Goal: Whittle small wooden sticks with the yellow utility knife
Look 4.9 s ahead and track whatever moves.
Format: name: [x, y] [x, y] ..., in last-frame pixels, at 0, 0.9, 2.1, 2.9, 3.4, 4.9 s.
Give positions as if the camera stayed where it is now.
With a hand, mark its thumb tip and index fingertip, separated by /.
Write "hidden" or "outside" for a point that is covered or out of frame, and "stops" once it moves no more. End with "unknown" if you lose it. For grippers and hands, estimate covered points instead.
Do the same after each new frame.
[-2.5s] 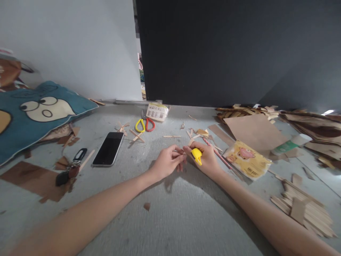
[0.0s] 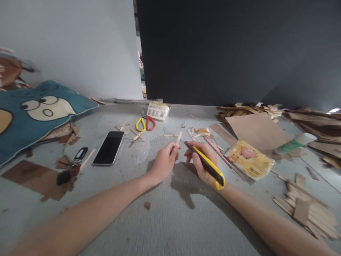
yellow utility knife: [207, 164] [203, 167] [194, 167] [198, 165] [202, 161] [189, 166]
right hand: [192, 153]/[188, 146] [191, 153]/[183, 148] [180, 155]/[184, 153] [181, 153]/[184, 150] [184, 150]/[186, 148] [186, 150]/[181, 145]

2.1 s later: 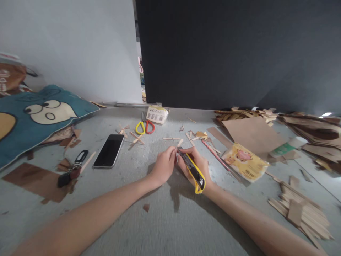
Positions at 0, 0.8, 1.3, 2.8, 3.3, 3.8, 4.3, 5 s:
yellow utility knife: [192, 169] [196, 167] [199, 164] [187, 168] [187, 167] [187, 163] [186, 161] [196, 172]
left hand: [177, 150]/[177, 158] [177, 148]/[178, 156] [179, 147]/[177, 156] [179, 152]/[183, 152] [181, 152]/[185, 153] [180, 155]/[184, 156] [181, 157]/[185, 158] [180, 149]/[180, 150]
right hand: [179, 157]/[182, 155] [180, 155]/[182, 153] [182, 152]/[185, 151] [184, 153]/[179, 148] [184, 152]/[180, 149] [183, 152]/[182, 153] [188, 156]/[181, 153] [190, 154]/[187, 152]

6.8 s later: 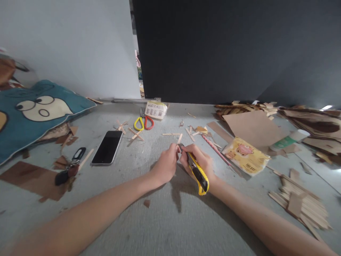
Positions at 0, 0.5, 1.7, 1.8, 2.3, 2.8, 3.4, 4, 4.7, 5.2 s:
yellow utility knife: [197, 171] [201, 165] [197, 168] [198, 167] [210, 158] [199, 169] [202, 168] [205, 167] [203, 155] [211, 149]
flat wooden stick: [179, 142] [179, 140] [178, 140] [178, 140] [178, 139] [179, 139] [180, 140] [180, 139] [183, 148] [184, 149]
left hand: [179, 153]/[179, 156] [181, 148]/[179, 156] [178, 147]/[178, 156] [178, 147]/[178, 156] [179, 145]/[178, 155] [178, 146]/[178, 155] [179, 147]/[180, 156] [181, 144]/[179, 154] [185, 152]/[186, 159] [184, 150]/[184, 160]
right hand: [183, 155]/[182, 154] [184, 149]/[184, 149] [183, 150]/[183, 151] [183, 149]/[182, 151] [190, 144]/[189, 145] [185, 151]/[183, 150] [186, 149]/[185, 149] [188, 149]/[187, 149] [181, 149]/[185, 152] [190, 137]/[192, 146]

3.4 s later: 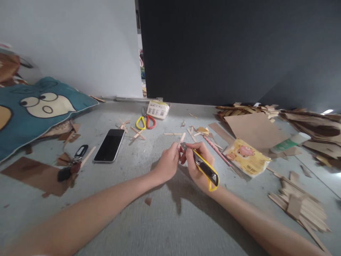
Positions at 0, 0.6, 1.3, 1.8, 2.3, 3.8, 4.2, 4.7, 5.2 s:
yellow utility knife: [204, 167] [208, 166] [206, 154] [214, 149] hidden [180, 157] stops
flat wooden stick: [182, 140] [182, 139] [185, 147] [186, 148] [186, 139] [162, 139] [165, 137] [170, 136] [172, 136]
thin wooden stick: [173, 134] [173, 134] [173, 134] [173, 134] [173, 134] [173, 134] [170, 135] [177, 143] [178, 143]
left hand: [180, 147]/[181, 156] [183, 143]/[180, 154] [187, 151]/[187, 159] [186, 150]/[186, 160] [185, 146]/[186, 146] [167, 138]/[168, 142] [168, 141]/[171, 141] [174, 141]/[174, 140] [175, 142]/[175, 140]
right hand: [187, 149]/[187, 149] [190, 148]/[189, 149] [183, 148]/[187, 152] [192, 137]/[193, 146] unknown

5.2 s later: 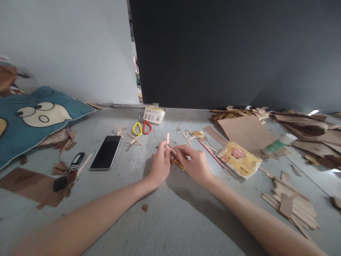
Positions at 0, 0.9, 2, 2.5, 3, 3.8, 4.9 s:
yellow utility knife: [178, 163] [178, 163] [178, 163] [178, 163] [178, 163] [178, 163] [174, 155]
flat wooden stick: [168, 142] [175, 144] [173, 144] [169, 143] [168, 141] [177, 143] [168, 142]
thin wooden stick: [173, 149] hidden [174, 150] [172, 150] [173, 146] [176, 150] [154, 144]
left hand: [171, 147]/[171, 145] [173, 154]/[177, 150] [173, 152]/[178, 149] [171, 150]/[175, 148] [169, 144]/[168, 145] [173, 151]/[175, 144] [165, 144]/[166, 150]
right hand: [177, 152]/[172, 153] [178, 151]/[175, 157] [176, 152]/[181, 167] [177, 152]/[182, 166] [184, 151]/[193, 162] [180, 152]/[185, 165] [181, 149]/[180, 147]

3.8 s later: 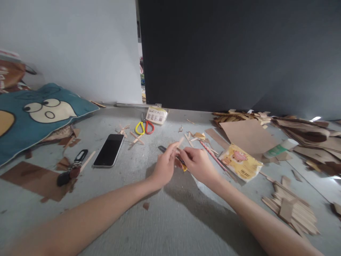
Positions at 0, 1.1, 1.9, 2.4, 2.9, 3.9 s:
yellow utility knife: [180, 161] [176, 155] [187, 143] [185, 148] [184, 153] [186, 152]
flat wooden stick: [180, 144] [171, 142] [174, 149] [173, 148] [169, 145] [171, 143]
thin wooden stick: [179, 150] [158, 142] stops
left hand: [175, 151]/[178, 144] [167, 144]/[168, 150] [171, 151]/[170, 156] [168, 150]/[167, 155] [164, 147]/[163, 151] [167, 142]/[166, 149]
right hand: [182, 152]/[187, 165] [183, 150]/[182, 148] [189, 149]/[186, 142] [188, 153]/[185, 148] [186, 158]/[180, 147] [188, 157]/[182, 146]

